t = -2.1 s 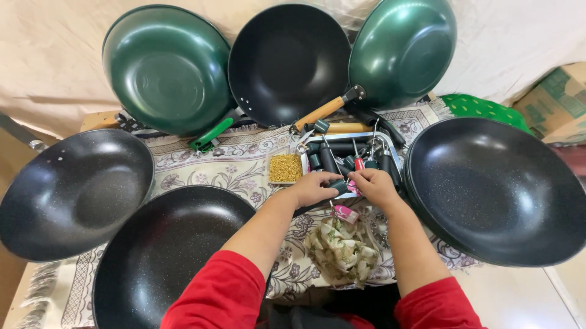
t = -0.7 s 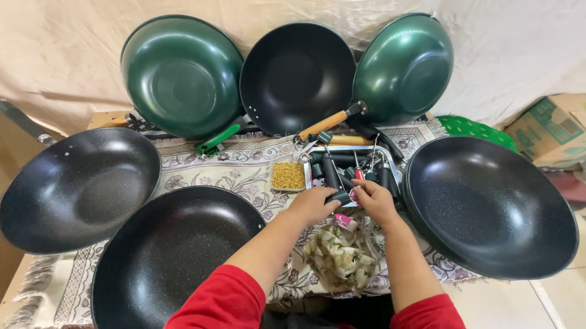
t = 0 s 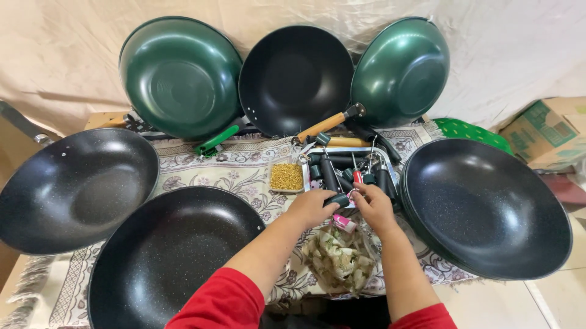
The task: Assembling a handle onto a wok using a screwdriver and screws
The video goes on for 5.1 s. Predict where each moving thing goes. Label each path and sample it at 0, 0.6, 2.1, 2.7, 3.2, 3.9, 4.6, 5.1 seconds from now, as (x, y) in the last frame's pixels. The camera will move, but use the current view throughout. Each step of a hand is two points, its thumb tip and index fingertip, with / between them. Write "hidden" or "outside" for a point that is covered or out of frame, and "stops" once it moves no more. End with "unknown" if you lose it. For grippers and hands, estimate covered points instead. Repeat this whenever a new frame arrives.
left hand: (335, 204)/(336, 194) (334, 204)/(334, 193) (335, 204)/(335, 193) (336, 206)/(336, 194) (334, 203)/(334, 192) (331, 204)/(332, 192) (300, 205)/(303, 201) (306, 228)/(302, 212)
right hand: (353, 193)/(353, 184) (354, 193)/(354, 182) (354, 198)/(353, 192) (352, 199)/(352, 192) (355, 202)/(354, 191) (342, 207)/(342, 191) (336, 205)/(335, 189) (340, 203)/(338, 191)

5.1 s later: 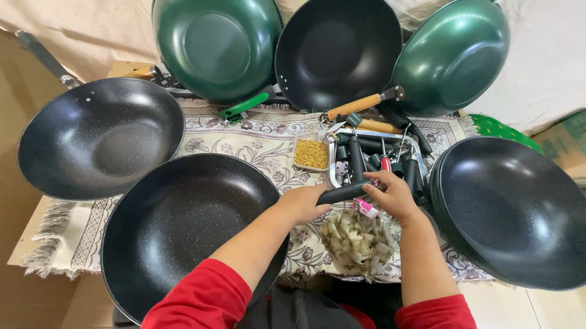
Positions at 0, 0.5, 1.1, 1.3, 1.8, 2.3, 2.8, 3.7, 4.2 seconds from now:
right hand: (366, 187)/(365, 174) (377, 190)/(375, 183) (380, 182)/(375, 171) (385, 182)/(375, 172) (386, 182)/(376, 164) (386, 177)/(382, 179) (381, 173)/(374, 170) (383, 194)/(384, 174) (380, 178)/(374, 180)

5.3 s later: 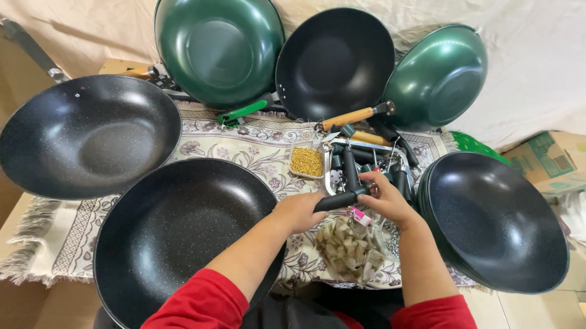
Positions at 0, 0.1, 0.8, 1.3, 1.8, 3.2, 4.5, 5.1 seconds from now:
right hand: (359, 198)/(361, 175) (358, 206)/(357, 185) (356, 207)/(350, 191) (331, 195)/(354, 208) (357, 211)/(350, 191) (364, 212)/(355, 195) (373, 218)/(362, 186) (376, 203)/(369, 195)

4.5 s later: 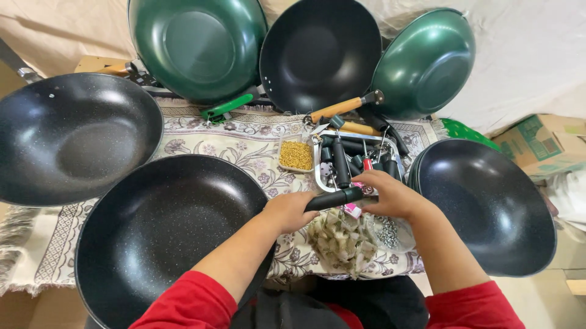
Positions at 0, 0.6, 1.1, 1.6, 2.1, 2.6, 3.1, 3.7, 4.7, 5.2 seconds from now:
black speckled wok: (174, 242) (176, 243) (177, 242) (181, 243) (180, 243) (177, 242) (179, 240) (182, 238) stops
left hand: (317, 213)/(316, 199) (319, 215)/(317, 201) (320, 213)/(318, 199) (323, 217)/(319, 202) (346, 212)/(346, 185) (350, 206)/(343, 189) stops
right hand: (362, 210)/(350, 179) (366, 195)/(359, 187) (355, 203)/(350, 184) (353, 201)/(348, 187) (350, 198)/(347, 184) (364, 181)/(364, 197) (361, 196)/(360, 176) (366, 198)/(363, 187) (364, 197)/(359, 186) (364, 195)/(361, 182)

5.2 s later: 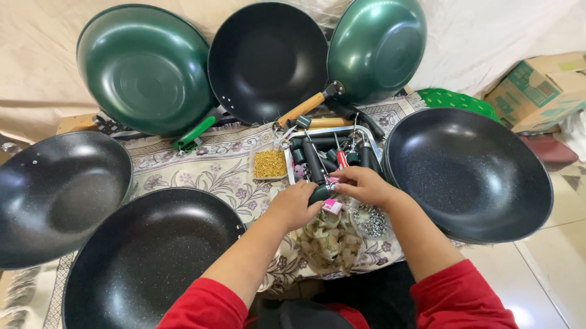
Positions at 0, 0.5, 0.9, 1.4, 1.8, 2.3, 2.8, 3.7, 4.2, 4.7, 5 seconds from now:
left hand: (321, 203)/(316, 188) (321, 203)/(315, 187) (320, 202)/(314, 187) (321, 203)/(315, 187) (321, 204)/(316, 189) (321, 204)/(315, 189) (321, 206)/(315, 192) (316, 200)/(311, 187) (317, 201)/(311, 188) (320, 213)/(317, 196) (322, 217)/(319, 198)
right hand: (335, 190)/(331, 178) (333, 186)/(333, 189) (336, 193)/(330, 183) (333, 182)/(331, 179) (334, 183)/(338, 191) (335, 194)/(333, 182) (331, 182)/(334, 190) (333, 184)/(328, 181) (334, 188)/(325, 180) (341, 195)/(333, 187) (341, 201)/(337, 184)

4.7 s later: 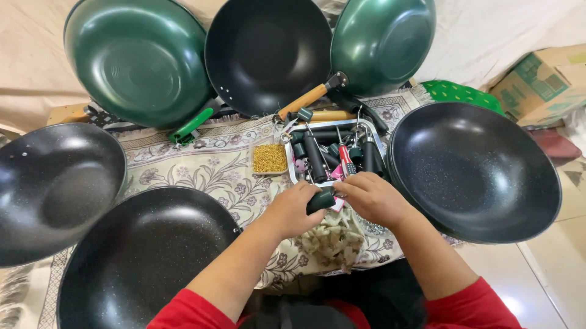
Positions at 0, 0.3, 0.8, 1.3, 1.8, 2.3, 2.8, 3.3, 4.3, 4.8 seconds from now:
black speckled wok: (151, 270) (153, 269) (158, 265) (161, 263) (160, 264) (156, 267) (155, 274) (153, 282) (152, 285) (150, 290)
black handle with dark green end cap: (309, 207) (310, 210) (313, 217) (314, 218) (313, 217) (311, 211) (304, 212) stops
metal screw with hanging ring: (339, 194) (341, 195) (346, 202) (345, 206) (345, 202) (344, 196) (343, 195) (344, 190) (340, 192) (337, 191)
left hand: (323, 212)/(320, 194) (325, 216)/(322, 196) (327, 224)/(325, 202) (326, 226)/(326, 205) (326, 223)/(325, 202) (325, 219)/(322, 198) (299, 187)/(305, 184) (290, 220)/(289, 204) (288, 229)/(285, 211) (325, 219)/(319, 191)
right hand: (345, 194)/(336, 185) (345, 199)/(341, 182) (339, 211)/(337, 203) (337, 220)/(336, 209) (337, 212)/(333, 201) (345, 199)/(342, 188) (344, 196)/(344, 190) (340, 183)/(342, 191) (338, 194)/(335, 192) (334, 190)/(336, 199)

